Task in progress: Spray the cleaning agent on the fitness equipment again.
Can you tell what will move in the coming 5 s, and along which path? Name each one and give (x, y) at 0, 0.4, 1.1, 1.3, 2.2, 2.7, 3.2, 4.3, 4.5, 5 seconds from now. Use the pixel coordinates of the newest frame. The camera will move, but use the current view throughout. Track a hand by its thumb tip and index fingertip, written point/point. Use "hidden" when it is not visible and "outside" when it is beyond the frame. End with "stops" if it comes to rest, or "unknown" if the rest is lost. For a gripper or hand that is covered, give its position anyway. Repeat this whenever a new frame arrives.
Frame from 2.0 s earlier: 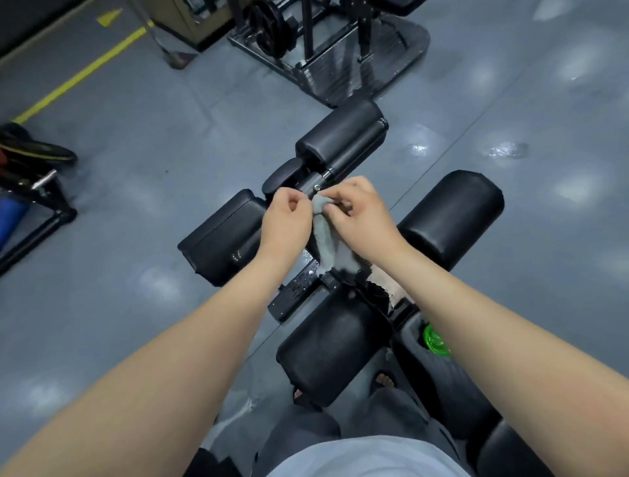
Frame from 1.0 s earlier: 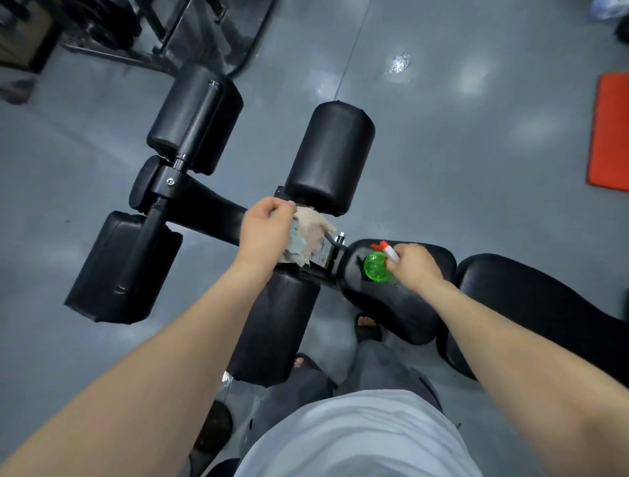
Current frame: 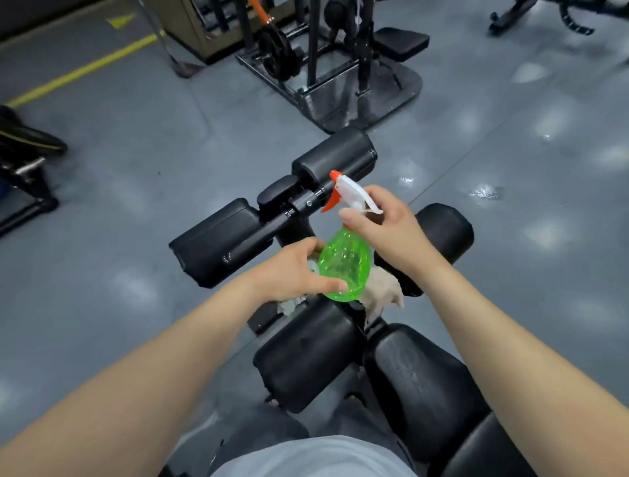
pale green cloth: (292, 303) (255, 295) hidden hidden hidden (142, 269) (142, 266) (144, 263) (155, 262) (191, 258)
green spray bottle: (346, 251) (313, 254) (259, 296) (245, 305) (204, 310) (199, 318) (199, 321) (191, 323) (205, 311) (268, 333)
left hand: (342, 287)/(333, 256) (302, 284)/(303, 259) (173, 231)/(176, 228) (175, 238)/(175, 232) (176, 248)/(173, 235) (179, 245)/(180, 232) (177, 240)/(175, 230) (181, 241)/(181, 229) (168, 224)/(169, 218) (209, 218)/(207, 229)
right hand: (342, 212)/(345, 210) (302, 221)/(295, 178) (219, 248)/(214, 236) (207, 257)/(207, 251) (188, 258)/(182, 257) (187, 265)/(175, 265) (185, 268)/(176, 269) (184, 269)/(163, 271) (202, 253)/(200, 255) (270, 266)/(276, 282)

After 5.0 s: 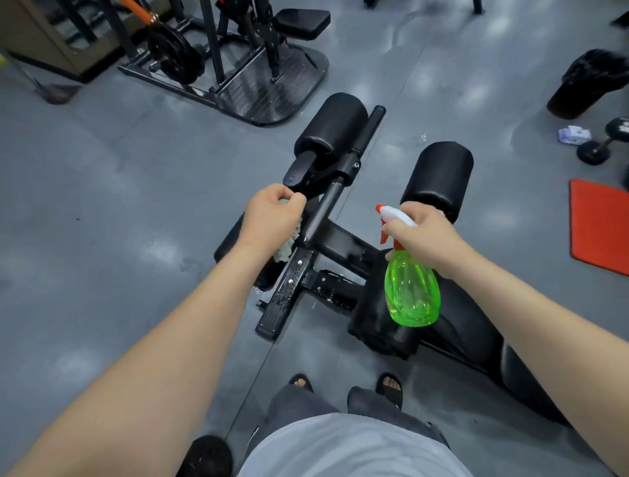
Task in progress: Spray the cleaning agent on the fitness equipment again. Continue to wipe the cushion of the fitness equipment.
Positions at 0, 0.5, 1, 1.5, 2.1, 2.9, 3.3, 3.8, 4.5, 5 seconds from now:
pale green cloth: (287, 246) (425, 249) (422, 241) (429, 241) (419, 235) (341, 214) (279, 226) (239, 231) (233, 235) (248, 224)
green spray bottle: (410, 278) (523, 287) (464, 276) (460, 282) (455, 275) stops
left hand: (295, 199)/(294, 211) (429, 226)/(426, 225) (418, 224)/(420, 215) (432, 230)/(419, 229) (402, 218)/(421, 219) (306, 207)/(322, 204) (260, 212)/(270, 190) (215, 201)/(198, 200) (223, 225)/(207, 237) (202, 188)/(238, 215)
right hand: (384, 220)/(390, 234) (503, 245)/(510, 256) (476, 269)/(476, 274) (474, 280)/(471, 275) (425, 232)/(422, 223) (368, 206)/(372, 217) (306, 225)/(312, 239) (271, 208)/(261, 208) (256, 210)/(261, 217) (240, 221)/(245, 209)

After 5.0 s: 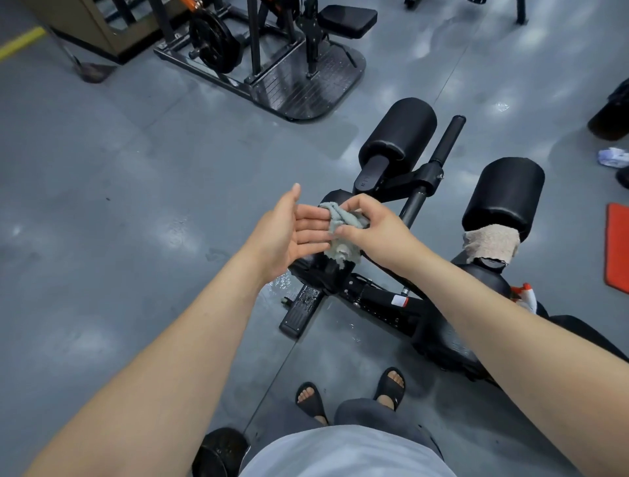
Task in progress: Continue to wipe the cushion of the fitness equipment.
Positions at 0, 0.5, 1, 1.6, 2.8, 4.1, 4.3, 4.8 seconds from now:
pale green cloth: (343, 231) (362, 202) (339, 228) (344, 204) (344, 204) (343, 203) (330, 223) (342, 207)
left hand: (300, 191)/(329, 220) (305, 254)/(294, 244) (302, 253)/(291, 247) (296, 253)/(290, 248) (292, 250)/(288, 249) (304, 258)/(294, 251) (305, 258)/(294, 250) (310, 260)/(297, 252)
right hand: (335, 228)/(341, 216) (361, 198)/(365, 197) (347, 224)/(342, 226) (356, 203)/(350, 201) (359, 214)/(350, 198) (352, 210)/(351, 199) (339, 232)/(334, 227) (345, 207)/(345, 202)

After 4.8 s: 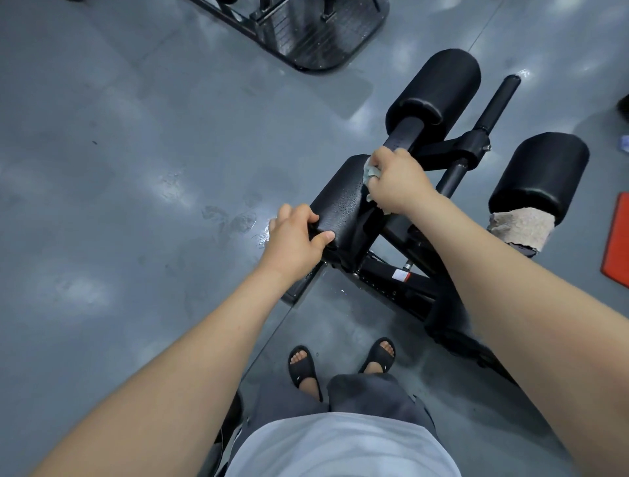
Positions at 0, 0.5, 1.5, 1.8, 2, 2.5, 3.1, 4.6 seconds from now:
pale green cloth: (371, 174) (344, 215) (336, 219) (357, 191) (362, 183) (356, 181) (370, 177) (353, 208)
black roller cushion: (349, 209) (352, 203) (359, 196) (352, 207) (352, 202) (351, 204) stops
left hand: (330, 231)/(315, 221) (312, 228)/(318, 221) (318, 229)/(313, 219) (330, 229)/(312, 221) (332, 230)/(313, 220) (336, 234)/(315, 219) (341, 238)/(318, 214) (310, 228)/(304, 217)
right hand: (374, 174)/(373, 168) (354, 226)/(347, 226) (357, 222)/(345, 225) (381, 193)/(366, 186) (383, 189)/(373, 182) (365, 186)/(360, 182) (379, 176)/(368, 162) (359, 206)/(357, 195)

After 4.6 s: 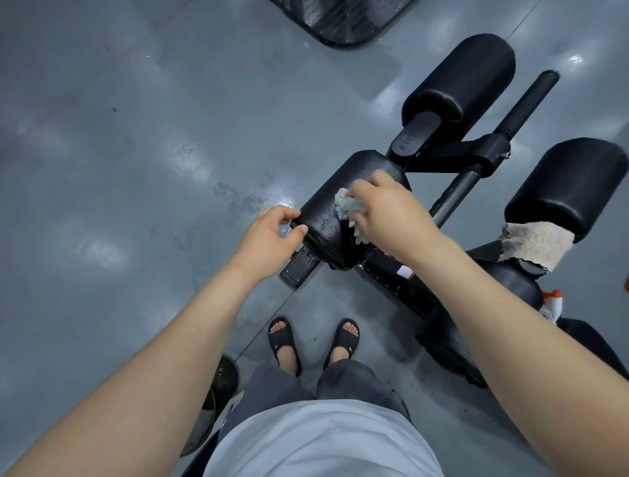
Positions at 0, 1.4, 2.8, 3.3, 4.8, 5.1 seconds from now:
pale green cloth: (349, 209) (346, 202) (334, 220) (358, 192) (384, 168) (385, 165)
left hand: (303, 226)/(299, 213) (309, 228)/(302, 220) (306, 222)/(306, 220) (309, 223)/(307, 222) (318, 233)/(314, 226) (321, 234)/(317, 226)
right hand: (356, 208)/(355, 196) (358, 209)/(356, 200) (350, 224)/(339, 219) (373, 199)/(364, 194) (383, 174)/(388, 166) (388, 166)/(390, 155)

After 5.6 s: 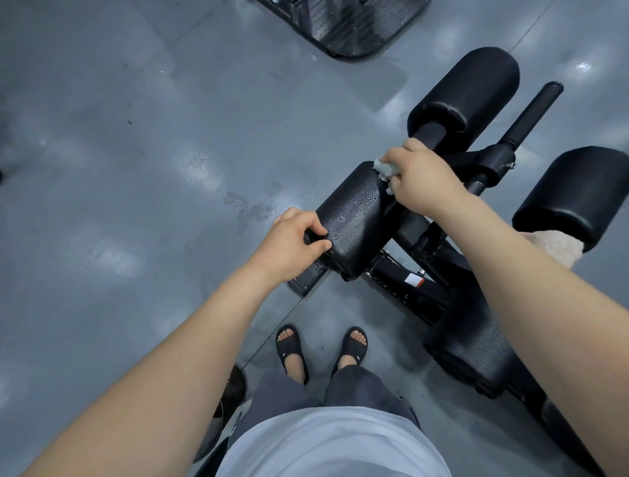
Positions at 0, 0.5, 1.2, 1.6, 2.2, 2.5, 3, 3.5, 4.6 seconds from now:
pale green cloth: (385, 171) (384, 175) (369, 209) (363, 215) (358, 219) (343, 240) (345, 231) (340, 251) (342, 237)
left hand: (329, 244)/(325, 237) (328, 244)/(324, 237) (330, 244)/(326, 237) (330, 245)/(326, 239) (329, 249)/(330, 240) (308, 235)/(311, 226) (313, 239)/(314, 233) (314, 238)/(315, 236) (312, 228)/(315, 219)
right hand: (394, 176)/(385, 162) (392, 171)/(385, 165) (373, 222)/(363, 206) (361, 217)/(361, 206) (364, 214)/(356, 205) (350, 237)/(341, 227) (351, 228)/(351, 217) (346, 250)/(335, 235) (349, 237)/(338, 228)

